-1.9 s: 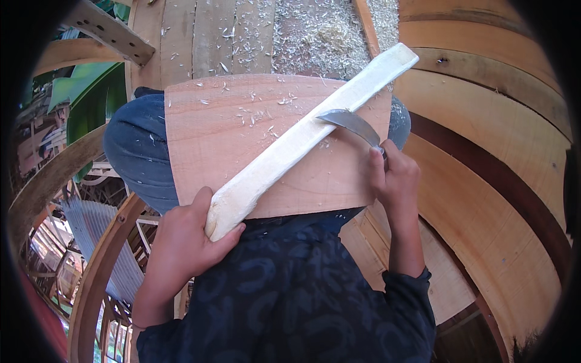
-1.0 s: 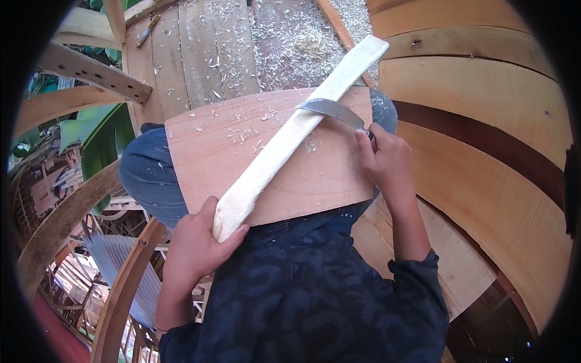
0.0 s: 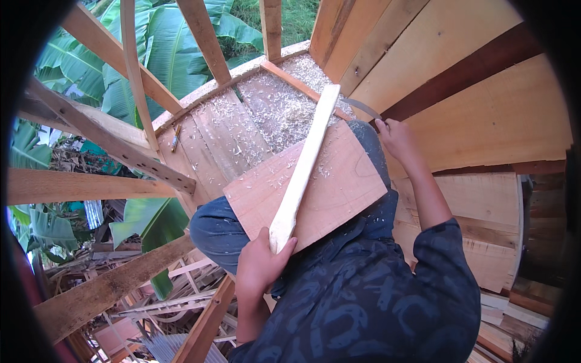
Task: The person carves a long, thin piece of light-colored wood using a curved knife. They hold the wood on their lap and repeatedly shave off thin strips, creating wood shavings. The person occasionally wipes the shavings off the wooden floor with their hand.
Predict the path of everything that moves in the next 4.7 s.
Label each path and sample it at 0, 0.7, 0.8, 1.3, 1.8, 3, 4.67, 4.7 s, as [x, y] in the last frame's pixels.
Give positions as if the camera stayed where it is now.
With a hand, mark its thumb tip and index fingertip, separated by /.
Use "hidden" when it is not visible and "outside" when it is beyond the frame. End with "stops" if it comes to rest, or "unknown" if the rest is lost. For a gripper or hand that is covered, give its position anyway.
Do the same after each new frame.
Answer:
long pale wooden stick: [306, 162] [236, 141] [255, 141] [309, 146] [318, 160] [319, 169] stops
curved knife: [366, 109] [343, 149] [343, 149] [358, 151] [348, 149] [346, 157] [359, 125] [358, 132]
left hand: [293, 242]/[271, 238] [264, 254]/[243, 248] [269, 255]/[246, 249] [295, 244]/[269, 235] [300, 242]/[282, 229] [298, 256]/[285, 243] [302, 252]/[286, 241] [302, 251]/[286, 241]
right hand: [373, 125]/[381, 136] [351, 162]/[359, 164] [350, 164]/[358, 165] [361, 165]/[368, 173] [355, 155]/[370, 164] [352, 162]/[368, 171] [362, 136]/[377, 152] [363, 139]/[378, 154]

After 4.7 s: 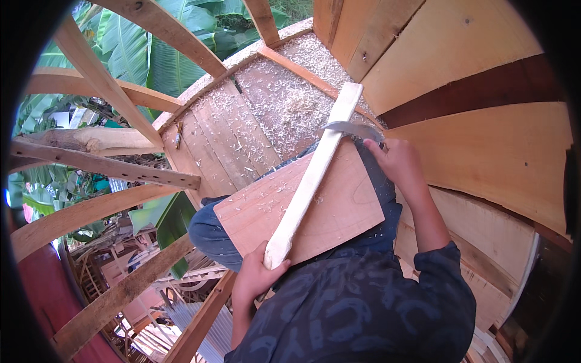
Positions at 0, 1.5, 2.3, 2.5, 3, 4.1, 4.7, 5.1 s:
long pale wooden stick: [315, 172] [291, 210] [311, 189] [313, 188] [311, 187] [313, 182] [308, 186] [307, 190]
curved knife: [360, 131] [357, 174] [396, 163] [395, 166] [390, 163] [399, 143] [392, 150] [350, 178]
left hand: [288, 261]/[276, 246] [278, 258]/[275, 260] [277, 243]/[261, 237] [276, 243]/[263, 237] [276, 243]/[262, 236] [276, 242]/[261, 233] [272, 251]/[248, 237] [264, 275]/[248, 256]
right hand: [364, 142]/[384, 156] [371, 207]/[370, 186] [409, 203]/[411, 182] [413, 204]/[411, 184] [409, 195]/[406, 175] [415, 175]/[414, 158] [400, 187]/[395, 172] [362, 202]/[363, 191]

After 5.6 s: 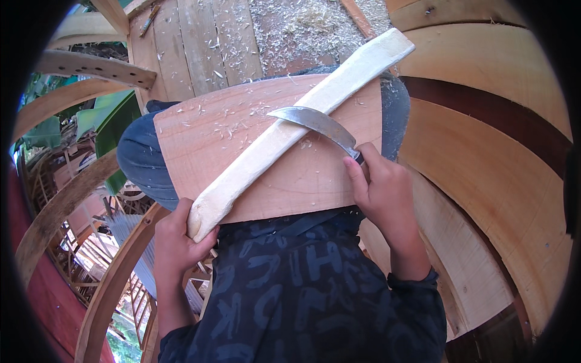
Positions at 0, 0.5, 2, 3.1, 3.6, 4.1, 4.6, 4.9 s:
long pale wooden stick: [292, 126] [294, 130] [285, 136] [285, 138] [283, 140] [281, 141] [292, 131] [292, 132]
curved knife: [334, 132] [330, 140] [312, 149] [435, 104] [417, 99] [396, 110] [325, 150] [369, 123]
left hand: [216, 229]/[197, 212] [211, 235]/[196, 214] [207, 252]/[203, 225] [206, 255]/[203, 230] [209, 251]/[200, 229] [208, 238]/[190, 220] [233, 225]/[213, 208] [230, 227]/[210, 207]
right hand: [350, 157]/[362, 159] [343, 167]/[353, 167] [326, 177]/[339, 178] [422, 123]/[425, 133] [407, 128]/[415, 139] [392, 141]/[399, 154] [336, 171]/[352, 177] [370, 154]/[384, 165]

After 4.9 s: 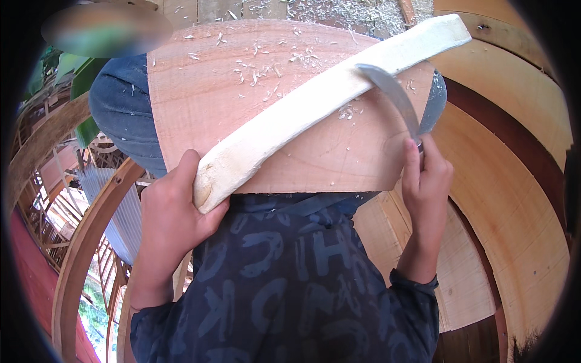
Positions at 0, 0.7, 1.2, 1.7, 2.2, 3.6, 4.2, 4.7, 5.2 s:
long pale wooden stick: [320, 93] [325, 93] [321, 93] [321, 89] [328, 75] [341, 89] [340, 93] [336, 99] [337, 92]
curved knife: [406, 109] [383, 107] [392, 98] [406, 103] [358, 102] [437, 88] [413, 96] [380, 111] [419, 111]
left hand: [221, 196]/[200, 169] [213, 202]/[200, 173] [216, 204]/[201, 175] [211, 204]/[202, 178] [231, 212]/[233, 173] [263, 213]/[239, 180] [266, 213]/[240, 183] [266, 213]/[239, 183] [260, 208]/[227, 175]
right hand: [401, 141]/[409, 155] [390, 140]/[399, 152] [395, 128]/[408, 144] [396, 135]/[411, 145] [380, 120]/[390, 126] [433, 120]/[434, 122] [425, 120]/[428, 132] [396, 137]/[400, 133] [400, 138]/[408, 156]

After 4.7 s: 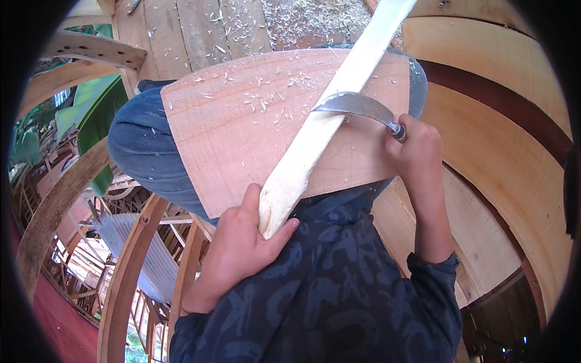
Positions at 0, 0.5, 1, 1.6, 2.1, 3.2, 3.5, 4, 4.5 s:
long pale wooden stick: [332, 108] [331, 102] [337, 102] [335, 100] [333, 102] [327, 98] [326, 96] [330, 98] [331, 94]
curved knife: [372, 109] [405, 100] [339, 132] [361, 112] [398, 97] [393, 89] [369, 100] [376, 87] [403, 63]
left hand: [295, 220]/[264, 199] [289, 217]/[252, 194] [274, 208]/[258, 197] [270, 205]/[256, 196] [261, 210]/[248, 199] [246, 209]/[240, 198] stops
right hand: [392, 128]/[394, 124] [395, 128]/[406, 142] [346, 155]/[364, 160] [363, 129]/[390, 142] [394, 118]/[405, 137] [395, 130]/[398, 127] [378, 136]/[385, 133] [386, 119]/[393, 120] [404, 99]/[408, 103]

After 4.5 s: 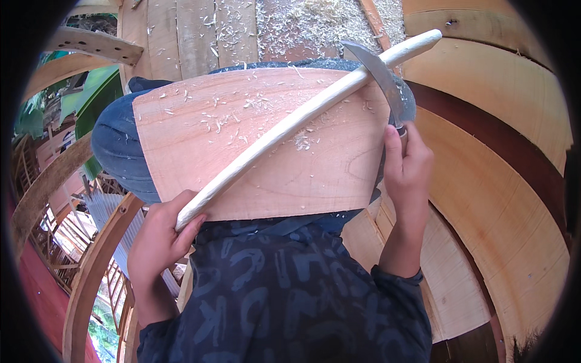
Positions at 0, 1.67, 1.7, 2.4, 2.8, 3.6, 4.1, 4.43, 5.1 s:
long pale wooden stick: [303, 114] [312, 119] [312, 121] [281, 127] [295, 122] stops
curved knife: [389, 88] [448, 84] [446, 85] [328, 133] [345, 123] [352, 136] stops
left hand: [202, 218]/[200, 207] [212, 216]/[210, 202] [212, 216]/[210, 201] [186, 214]/[173, 182] [215, 20]/outside outside outside outside outside
right hand: [383, 128]/[389, 132] [431, 110]/[430, 124] [436, 110]/[435, 125] [338, 166]/[345, 157] [349, 162]/[353, 164] [351, 164]/[361, 168] stops

